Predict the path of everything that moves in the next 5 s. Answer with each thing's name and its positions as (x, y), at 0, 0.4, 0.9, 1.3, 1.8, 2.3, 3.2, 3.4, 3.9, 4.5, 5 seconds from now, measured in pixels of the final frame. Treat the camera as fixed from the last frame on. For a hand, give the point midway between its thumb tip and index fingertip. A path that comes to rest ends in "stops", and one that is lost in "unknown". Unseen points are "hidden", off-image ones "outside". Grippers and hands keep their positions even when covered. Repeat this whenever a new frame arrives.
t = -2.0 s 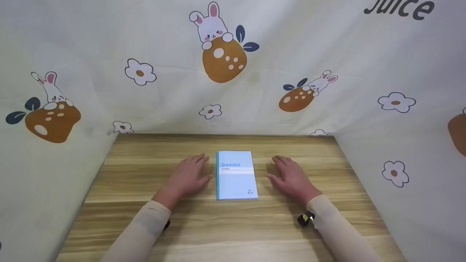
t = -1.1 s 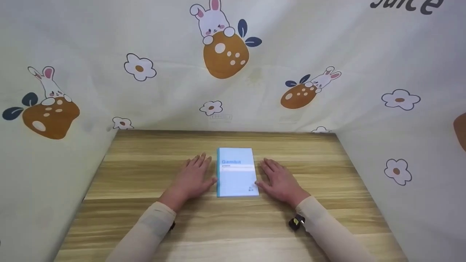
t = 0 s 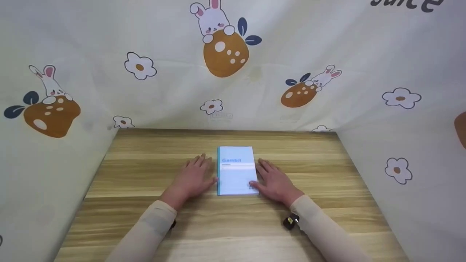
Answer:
light blue notebook: (237, 170) (237, 169) (238, 169) (238, 169) (237, 169) (236, 169) (236, 170) (235, 170) (233, 169) (225, 167) (221, 168)
left hand: (211, 171) (214, 169) (226, 164) (236, 158) (245, 153) (247, 154) (239, 149) (236, 149) (220, 148) (203, 155) (196, 161)
right hand: (251, 175) (251, 172) (251, 167) (249, 165) (248, 162) (248, 162) (253, 166) (254, 166) (257, 166) (259, 166) (262, 165)

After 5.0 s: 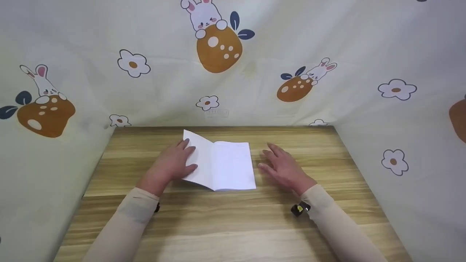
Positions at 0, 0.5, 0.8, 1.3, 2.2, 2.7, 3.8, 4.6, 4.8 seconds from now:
left hand: (192, 158) (191, 166) (194, 170) (196, 174) (197, 174) (197, 174) (197, 174) (219, 177) (218, 178)
right hand: (259, 160) (260, 161) (259, 162) (258, 165) (243, 173) (238, 175) (231, 175) (229, 174) unknown

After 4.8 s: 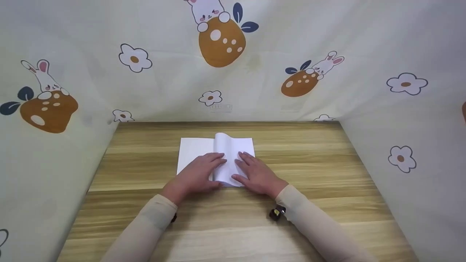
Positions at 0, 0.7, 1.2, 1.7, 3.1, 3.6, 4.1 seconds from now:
left hand: (221, 174) (222, 173) (219, 171) (215, 166) (189, 176) (190, 176) (193, 177)

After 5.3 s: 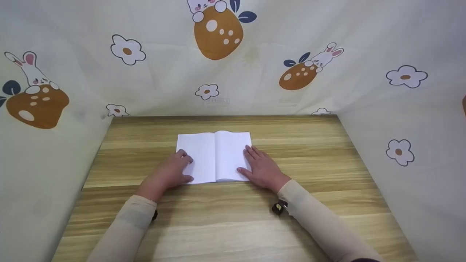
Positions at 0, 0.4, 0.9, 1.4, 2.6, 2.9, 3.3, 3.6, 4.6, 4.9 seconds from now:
right hand: (239, 161) (237, 162) (235, 162) (231, 162) (221, 163) (218, 163) (218, 162) (218, 162) (235, 160) (236, 162)

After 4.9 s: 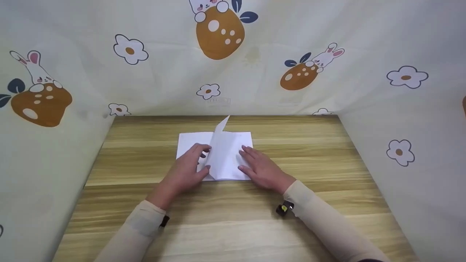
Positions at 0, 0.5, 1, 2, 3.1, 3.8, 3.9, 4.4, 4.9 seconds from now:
left hand: (207, 159) (195, 154) (184, 148) (178, 152) (200, 164) (200, 164) unknown

